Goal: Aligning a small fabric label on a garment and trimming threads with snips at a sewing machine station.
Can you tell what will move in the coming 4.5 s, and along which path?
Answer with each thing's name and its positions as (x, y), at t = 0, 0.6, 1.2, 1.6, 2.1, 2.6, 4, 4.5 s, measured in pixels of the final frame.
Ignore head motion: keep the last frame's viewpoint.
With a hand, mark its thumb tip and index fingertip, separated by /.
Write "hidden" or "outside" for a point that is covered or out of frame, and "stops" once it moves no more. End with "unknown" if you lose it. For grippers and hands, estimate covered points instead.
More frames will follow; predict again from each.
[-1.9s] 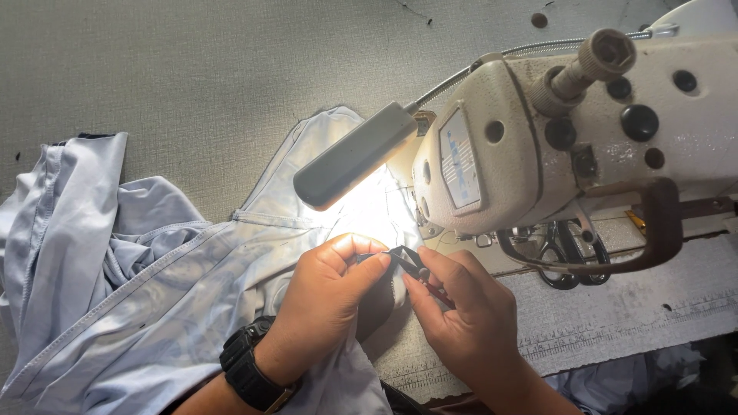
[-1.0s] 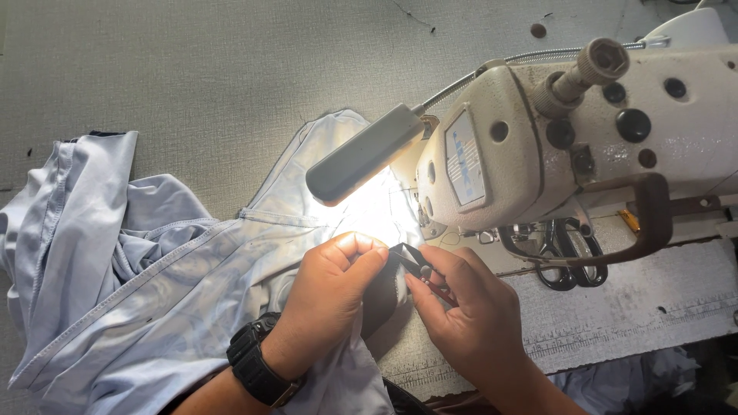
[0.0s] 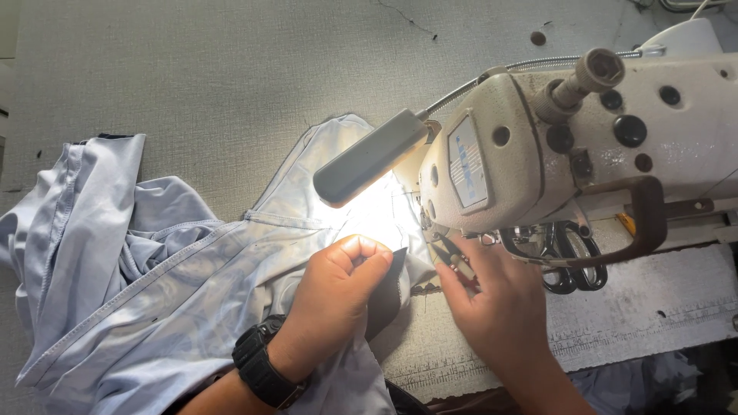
light blue garment with dark patterned collar: (216, 284) (211, 284) (211, 287) (213, 286) (214, 285) (216, 284) (220, 283) (233, 276)
red-handled thread snips: (455, 262) (482, 260) stops
left hand: (384, 255)/(386, 275) (389, 262)/(393, 273) (404, 291)/(422, 260) (391, 280)/(408, 292) (404, 292)/(398, 295) (401, 284)/(400, 295) (391, 291)/(390, 317) (403, 311)/(399, 342)
right hand: (442, 266)/(450, 238) (414, 266)/(410, 263) (420, 280)/(414, 285) (422, 282)/(419, 290) (420, 288)/(421, 295) (419, 291)/(419, 299) (435, 300)/(432, 293) (478, 302)/(468, 289)

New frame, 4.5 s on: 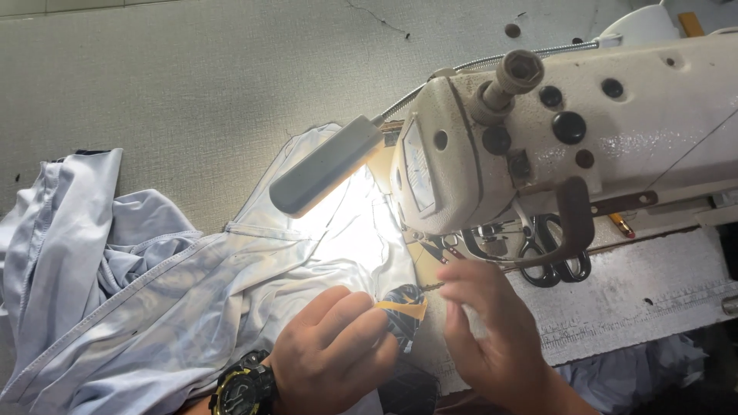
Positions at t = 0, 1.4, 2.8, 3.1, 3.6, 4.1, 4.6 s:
light blue garment with dark patterned collar: (198, 294) (195, 301) (187, 308) (185, 307) (200, 303) (200, 307) (197, 309)
left hand: (375, 319)/(372, 350) (390, 334)/(385, 351) (371, 299)/(366, 322) (374, 310)/(371, 331) (384, 301)/(381, 306) (384, 301)/(386, 313) (385, 303)/(391, 313)
right hand: (454, 304)/(443, 292) (432, 334)/(418, 321) (423, 372)/(421, 390) (405, 336)/(406, 317) (413, 302)/(410, 271) (409, 291)/(403, 289) (414, 281)/(409, 285)

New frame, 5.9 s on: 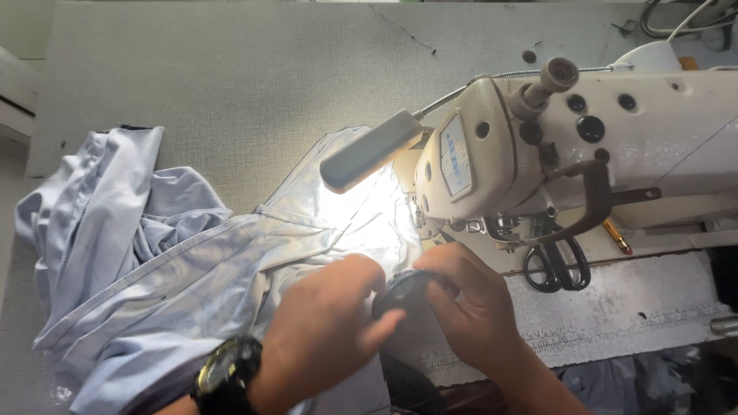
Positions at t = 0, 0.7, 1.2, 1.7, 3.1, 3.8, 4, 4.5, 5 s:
light blue garment with dark patterned collar: (224, 274) (233, 290) (224, 280) (233, 278) (206, 267) (211, 261) stops
red-handled thread snips: (445, 237) (445, 237) (445, 237) (445, 237) (445, 237) (406, 289) (403, 293) (392, 291) (388, 290)
left hand: (398, 316)/(376, 298) (225, 285)/(227, 269) (367, 282)/(364, 266) (194, 268)/(200, 267) (357, 302)/(360, 291) (361, 295)/(362, 275) (348, 285)/(342, 313) (352, 294)/(355, 296) (349, 292)/(354, 295)
right hand: (431, 279)/(416, 270) (435, 314)/(432, 314) (372, 363)/(388, 314) (378, 349)/(383, 305) (395, 352)/(397, 315) (435, 302)/(407, 275) (415, 306)/(403, 276) (403, 302)/(395, 284) (401, 298)/(391, 282)

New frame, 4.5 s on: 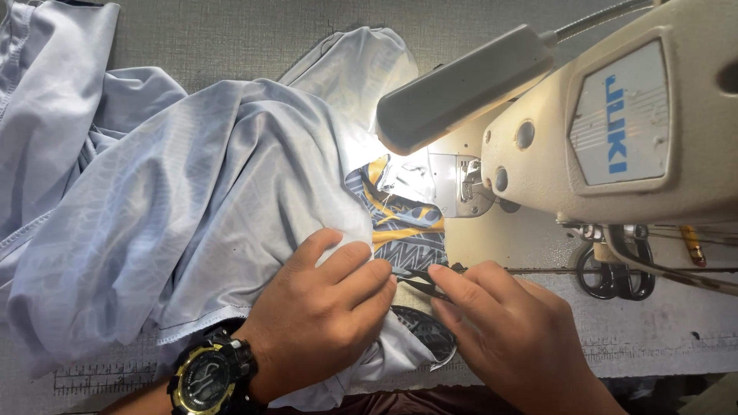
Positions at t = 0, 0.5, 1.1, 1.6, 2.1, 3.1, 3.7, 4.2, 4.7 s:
red-handled thread snips: (434, 285) (427, 281) (448, 284) (476, 252) (467, 265) (456, 262) (481, 265) (468, 274) (462, 273)
left hand: (386, 286)/(387, 286) (382, 283)/(386, 284) (405, 274)/(382, 294) (407, 273)/(395, 278) (408, 247)/(413, 262) (400, 247)/(414, 254) (403, 244)/(407, 257) (406, 248)/(406, 258) (405, 253)/(406, 263)
right hand: (440, 295)/(435, 274) (437, 289)/(430, 270) (459, 284)/(437, 255) (460, 263)/(456, 238) (445, 262)/(461, 236) (447, 264)/(458, 242) (466, 273)/(481, 238) (456, 278)/(463, 250) (451, 276)/(457, 247)

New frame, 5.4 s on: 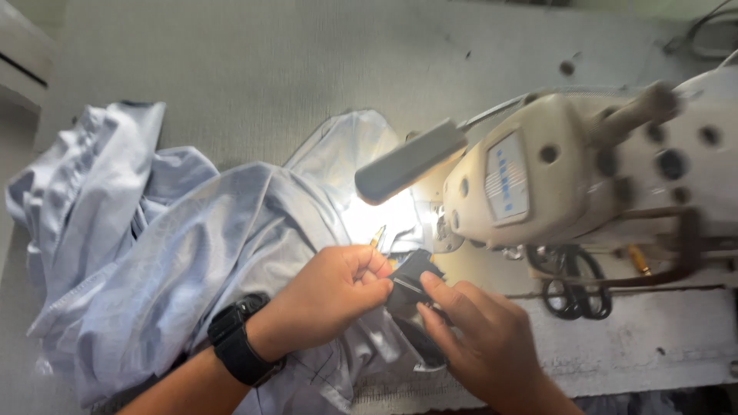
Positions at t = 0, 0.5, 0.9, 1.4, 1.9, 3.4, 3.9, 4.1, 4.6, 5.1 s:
light blue garment with dark patterned collar: (219, 256) (213, 229) (222, 228) (228, 242) (233, 262) (241, 256) stops
left hand: (385, 287)/(385, 297) (384, 276)/(383, 279) (399, 286)/(391, 286) (405, 302)/(392, 305) (399, 294)/(395, 302) (399, 294)/(402, 296) (400, 288)/(398, 299) stops
right hand: (426, 304)/(426, 281) (434, 306)/(431, 280) (431, 298)/(435, 275) (443, 307)/(439, 289) (431, 306)/(431, 281) (438, 299)/(435, 274) (436, 305)/(430, 278) (445, 301)/(439, 276) (439, 305)/(432, 279) (436, 312)/(427, 284)

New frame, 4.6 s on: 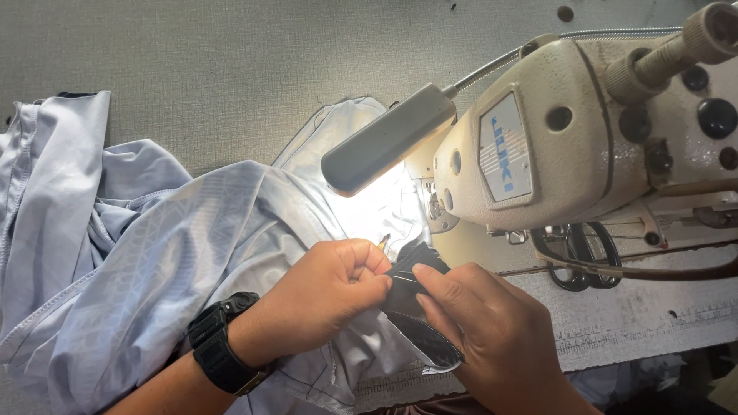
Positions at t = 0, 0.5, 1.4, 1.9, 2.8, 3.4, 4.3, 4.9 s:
light blue garment with dark patterned collar: (204, 261) (204, 263) (206, 258) (204, 256) (189, 218) (185, 211) stops
red-handled thread snips: (422, 290) (418, 292) (490, 283) (483, 288) (427, 264) stops
left hand: (384, 283)/(383, 294) (385, 286)/(381, 297) (391, 290)/(395, 288) (403, 291)/(391, 312) (373, 241)/(356, 238) (379, 242)/(361, 241) stops
right hand: (426, 298)/(417, 271) (424, 305)/(413, 276) (462, 279)/(469, 262) (441, 290)/(444, 293) (408, 276)/(417, 241) (417, 256)/(425, 239) (421, 266)/(428, 239) (417, 264)/(426, 240)

